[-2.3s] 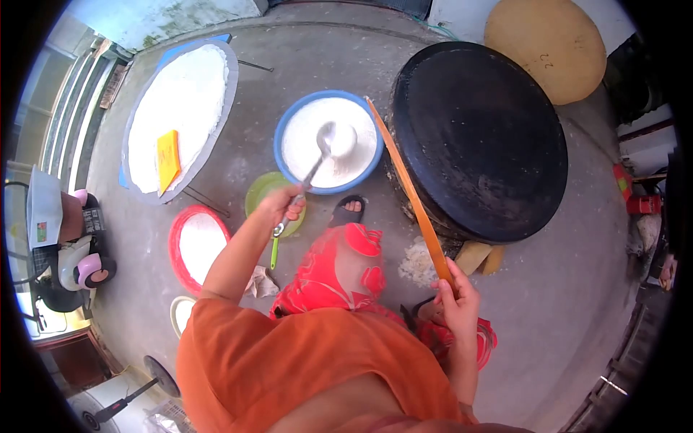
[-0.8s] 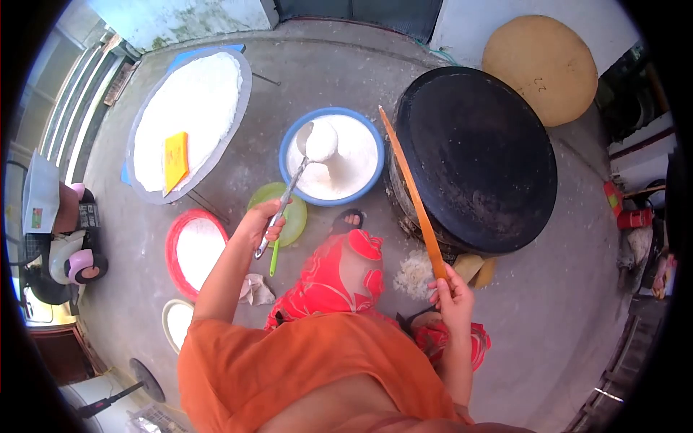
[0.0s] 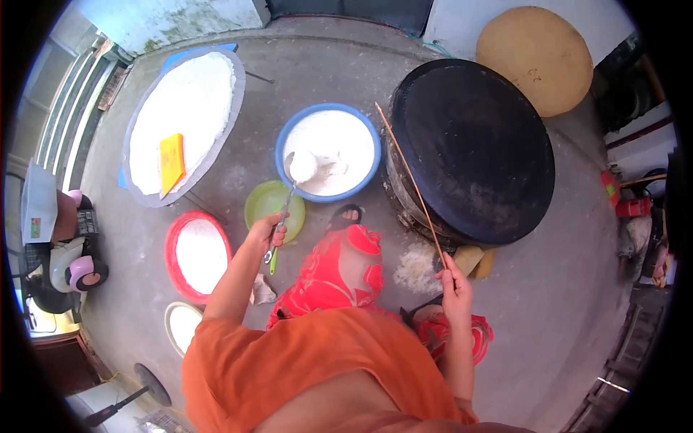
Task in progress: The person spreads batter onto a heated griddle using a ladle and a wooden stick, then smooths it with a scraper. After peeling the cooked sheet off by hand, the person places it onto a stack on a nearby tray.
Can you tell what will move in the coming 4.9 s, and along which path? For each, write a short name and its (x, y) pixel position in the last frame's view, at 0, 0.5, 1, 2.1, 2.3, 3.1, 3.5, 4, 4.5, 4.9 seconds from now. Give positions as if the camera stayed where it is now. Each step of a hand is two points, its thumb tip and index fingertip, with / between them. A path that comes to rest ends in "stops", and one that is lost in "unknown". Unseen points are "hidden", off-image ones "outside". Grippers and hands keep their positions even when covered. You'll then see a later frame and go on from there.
metal ladle: (290, 195) (302, 142) (402, 88) (420, 79) (431, 67) (328, 172) stops
long flat wooden stick: (416, 188) (442, 185) (484, 175) (449, 150) (445, 148) (460, 116) (469, 117) (450, 119) (492, 113) (493, 125)
left hand: (280, 215)/(287, 217) (283, 170)/(299, 171) (393, 122)/(396, 111) (414, 99)/(418, 96) (423, 77)/(438, 74) (319, 190)/(331, 182) stops
right hand: (445, 273)/(447, 258) (455, 278)/(461, 261) (494, 245)/(504, 223) (478, 209)/(477, 187) (469, 191)/(465, 170) (475, 160)/(477, 140) (476, 157)/(480, 141) (459, 158)/(464, 140) (490, 142)/(498, 130) (490, 149)/(499, 137)

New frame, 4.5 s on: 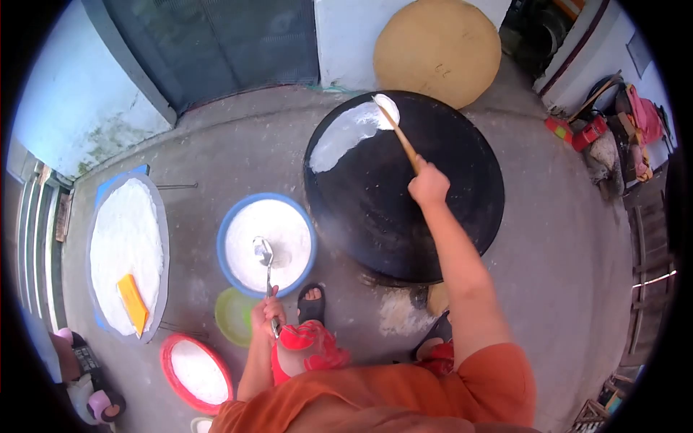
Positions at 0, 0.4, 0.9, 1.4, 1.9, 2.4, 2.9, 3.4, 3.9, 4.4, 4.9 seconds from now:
metal ladle: (269, 277) (269, 275) (271, 276) (268, 275) (267, 273) (256, 274) (261, 275) (263, 279) (258, 282) (254, 285) (250, 286)
long flat wooden stick: (406, 145) (412, 157) (401, 163) (442, 153) (426, 153) (479, 169) (473, 164) (462, 168) (420, 173) (404, 190) (385, 200)
left hand: (268, 296)/(274, 287) (270, 295)/(276, 285) (269, 294)/(277, 285) (267, 295)/(274, 286) (266, 293)/(272, 284) (255, 293)/(263, 283) (258, 305)/(269, 291) (260, 304)/(272, 293) (256, 307)/(267, 296) (253, 309)/(263, 299) (250, 309)/(260, 300)
right hand: (414, 177)/(419, 159) (417, 184)/(423, 166) (414, 201)/(417, 176) (444, 189)/(453, 168) (427, 197)/(437, 174) (487, 205)/(486, 191) (482, 185)/(478, 177) (479, 197)/(475, 190) (435, 196)/(431, 188) (431, 216)/(426, 206) (408, 226)/(404, 215)

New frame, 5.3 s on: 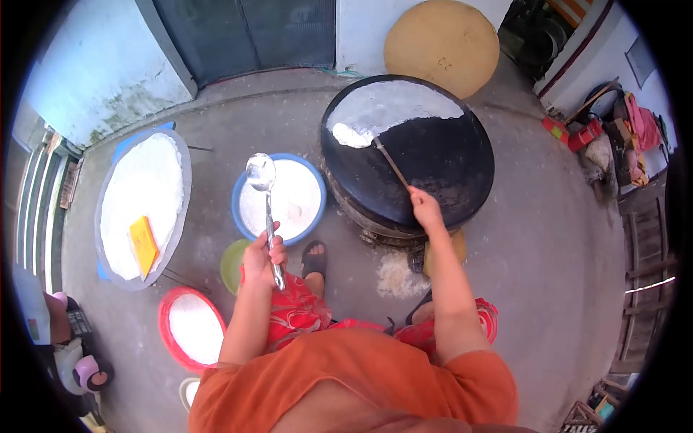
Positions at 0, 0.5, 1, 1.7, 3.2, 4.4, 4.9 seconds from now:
metal ladle: (270, 212) (261, 216) (255, 216) (256, 222) (276, 221) (298, 212) (316, 203)
long flat wooden stick: (393, 166) (391, 190) (340, 197) (350, 201) (409, 221) (462, 233) (486, 196)
left hand: (265, 231)/(275, 224) (258, 235)/(268, 228) (253, 237)/(264, 228) (251, 239)/(263, 231) (270, 236)/(283, 230) (290, 229)/(302, 222) (308, 222)/(321, 215)
right hand: (413, 194)/(410, 187) (385, 233)/(391, 229) (332, 235)/(347, 208) (338, 232)/(357, 205) (408, 263)/(414, 237) (471, 259)/(470, 241) (496, 221)/(495, 206)

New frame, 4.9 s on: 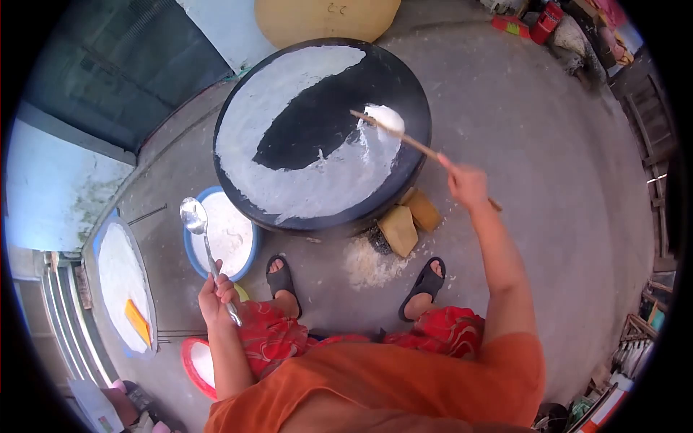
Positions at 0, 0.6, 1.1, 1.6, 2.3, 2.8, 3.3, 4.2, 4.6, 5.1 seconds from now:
metal ladle: (209, 252) (216, 234) (215, 231) (208, 239) (198, 258) (195, 262) (191, 266) stops
long flat wooden stick: (422, 148) (390, 95) (365, 61) (382, 98) (331, 114) (353, 116) (312, 146) (290, 181) (314, 178) (355, 135)
left hand: (209, 274)/(218, 262) (215, 258)/(224, 245) (214, 257)/(224, 244) (209, 267)/(218, 253) (199, 280)/(207, 267) unknown
right hand: (449, 174)/(438, 157) (425, 119)/(411, 104) (391, 80)/(384, 67) (407, 115)/(403, 110) (358, 131)/(358, 126) (373, 148)/(372, 142) (342, 156)/(337, 149) (323, 212)/(314, 196) (343, 211)/(334, 191) (379, 180)/(374, 160)

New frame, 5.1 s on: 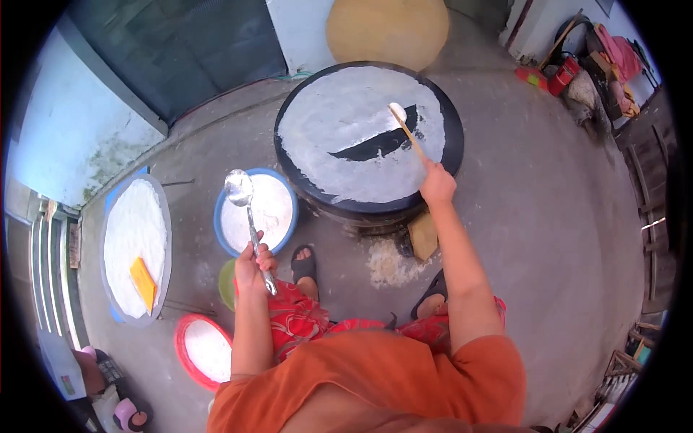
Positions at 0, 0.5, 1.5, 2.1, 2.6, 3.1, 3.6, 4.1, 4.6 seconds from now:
metal ladle: (251, 224) (253, 222) (267, 219) (265, 225) (275, 225) (299, 210) (303, 191) (219, 231) (249, 251)
long flat wooden stick: (414, 142) (433, 144) (443, 156) (392, 179) (379, 191) (377, 194) (353, 170) (364, 217) (386, 232)
left hand: (250, 242)/(261, 234) (250, 240)/(262, 231) (260, 237)/(273, 229) (261, 240)/(272, 233) (269, 246)/(283, 238) (304, 228)/(312, 228) (299, 202)/(313, 198) (217, 239)/(230, 235) (228, 246)/(233, 248)
right hand: (426, 180)/(425, 164) (442, 179)/(444, 167) (454, 181)/(451, 176) (413, 197)/(409, 189) (398, 213)/(396, 205) (389, 217)/(387, 209) (368, 206)/(368, 193) (373, 235)/(373, 224) (391, 270)/(400, 240)

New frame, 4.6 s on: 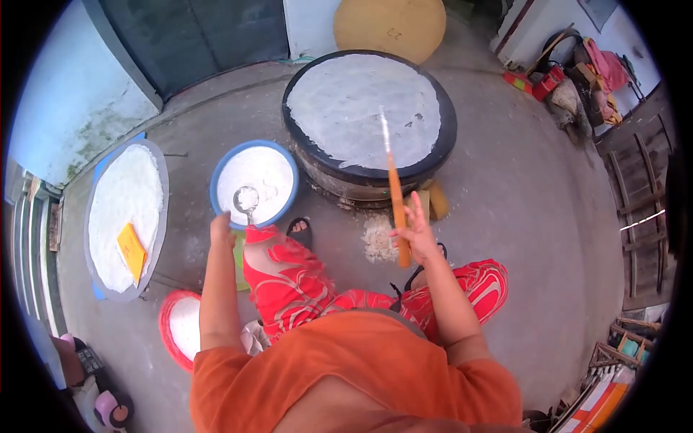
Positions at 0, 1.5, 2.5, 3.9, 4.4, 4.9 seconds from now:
long flat wooden stick: (395, 189) (425, 176) (416, 159) (422, 165) (427, 151) (438, 144)
left hand: (227, 212)/(231, 215) (327, 142)/(335, 142) unknown
right hand: (401, 226)/(407, 198) (433, 202)/(430, 194) (421, 183)/(420, 176) (431, 195)/(429, 186) (430, 176)/(429, 166) (449, 179)/(449, 170)

